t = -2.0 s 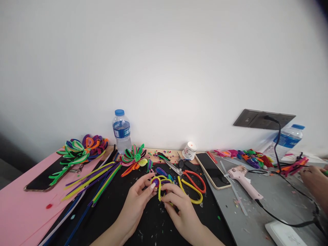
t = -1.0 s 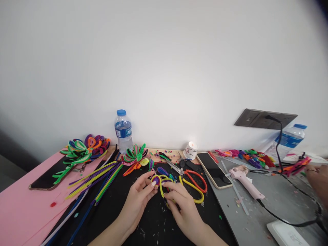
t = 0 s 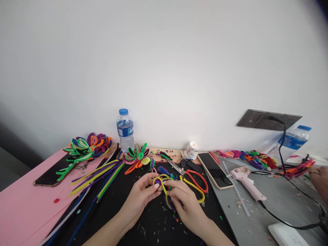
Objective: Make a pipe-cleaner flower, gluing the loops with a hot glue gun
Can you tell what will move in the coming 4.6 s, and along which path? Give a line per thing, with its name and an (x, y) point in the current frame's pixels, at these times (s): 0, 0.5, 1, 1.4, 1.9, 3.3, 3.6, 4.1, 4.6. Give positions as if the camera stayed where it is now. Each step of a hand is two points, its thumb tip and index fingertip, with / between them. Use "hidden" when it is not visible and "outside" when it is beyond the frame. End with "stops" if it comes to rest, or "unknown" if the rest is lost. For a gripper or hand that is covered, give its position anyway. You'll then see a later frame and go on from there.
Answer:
yellow and purple pipe-cleaner coil: (158, 182) (158, 184) (159, 184) (158, 184) (159, 184) (168, 203) (165, 194) (162, 189) (162, 188)
left hand: (158, 183)/(160, 176) (160, 185)/(160, 176) (160, 185)/(161, 176) (160, 184)/(162, 180) (160, 184)/(161, 181) (170, 204)/(166, 201) (166, 195)/(166, 189) (162, 188)/(163, 184) (162, 187)/(164, 185)
right hand: (174, 195)/(166, 199) (174, 195)/(167, 201) (173, 197)/(166, 203) (174, 195)/(168, 200) (174, 192)/(170, 192) (181, 181)/(182, 185) (180, 181)/(181, 184) (175, 184)/(180, 188) (175, 186)/(179, 190)

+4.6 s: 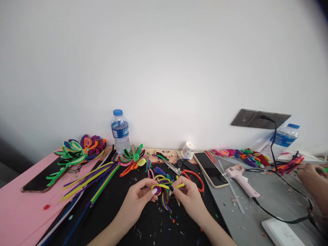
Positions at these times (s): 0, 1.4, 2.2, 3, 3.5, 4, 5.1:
yellow and purple pipe-cleaner coil: (157, 189) (156, 191) (159, 194) (162, 202) (162, 203) (165, 214) (164, 209)
left hand: (158, 188)/(159, 186) (158, 189)/(158, 188) (160, 194)/(160, 190) (164, 201)/(163, 201) (165, 203)/(163, 201) (167, 212)/(165, 209) (165, 208)/(164, 205)
right hand: (170, 186)/(174, 190) (171, 192)/(171, 197) (171, 188)/(175, 190) (173, 184)/(177, 189) (171, 192)/(171, 190) (170, 192)/(173, 193) (177, 180)/(179, 186)

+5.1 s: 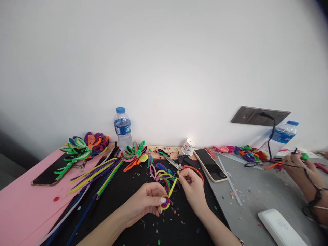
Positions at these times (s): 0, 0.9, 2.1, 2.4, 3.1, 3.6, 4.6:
yellow and purple pipe-cleaner coil: (166, 201) (165, 200) (161, 186) (160, 186) (162, 188) stops
left hand: (167, 200)/(166, 197) (166, 199)/(166, 196) (160, 185)/(160, 181) (160, 185)/(160, 181) (161, 187)/(161, 183) stops
right hand: (179, 175)/(181, 180) (179, 174)/(181, 181) (203, 165)/(209, 156) (204, 163)/(212, 156) (177, 179)/(172, 174) (176, 180)/(171, 177) (177, 178)/(174, 177)

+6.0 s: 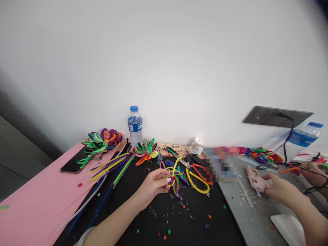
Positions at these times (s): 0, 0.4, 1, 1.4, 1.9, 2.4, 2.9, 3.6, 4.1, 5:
pink hot glue gun: hidden (247, 165) (199, 179) (198, 180) stops

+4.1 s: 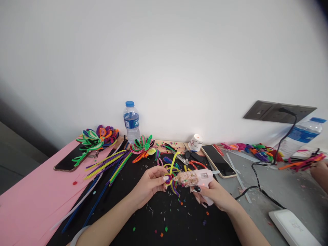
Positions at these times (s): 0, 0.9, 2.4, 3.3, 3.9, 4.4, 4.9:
right hand: (194, 187)/(194, 190) (194, 187)/(195, 192) (194, 186)/(191, 184) (193, 187)/(192, 188) (192, 185)/(190, 184) (191, 191)/(191, 191) (193, 187)/(191, 185)

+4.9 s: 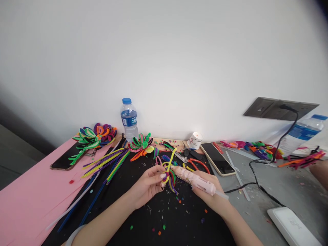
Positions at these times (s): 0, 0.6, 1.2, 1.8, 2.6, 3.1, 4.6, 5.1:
pink hot glue gun: (195, 180) (197, 178) (195, 176) (195, 177) (241, 163) (245, 168) (247, 172) (247, 172)
right hand: (191, 186)/(189, 183) (193, 185)/(194, 183) (193, 184)/(193, 174) (193, 184)/(191, 181) (239, 167)/(244, 166) (245, 166)/(247, 161) (181, 177)/(175, 177) (180, 177)/(174, 177)

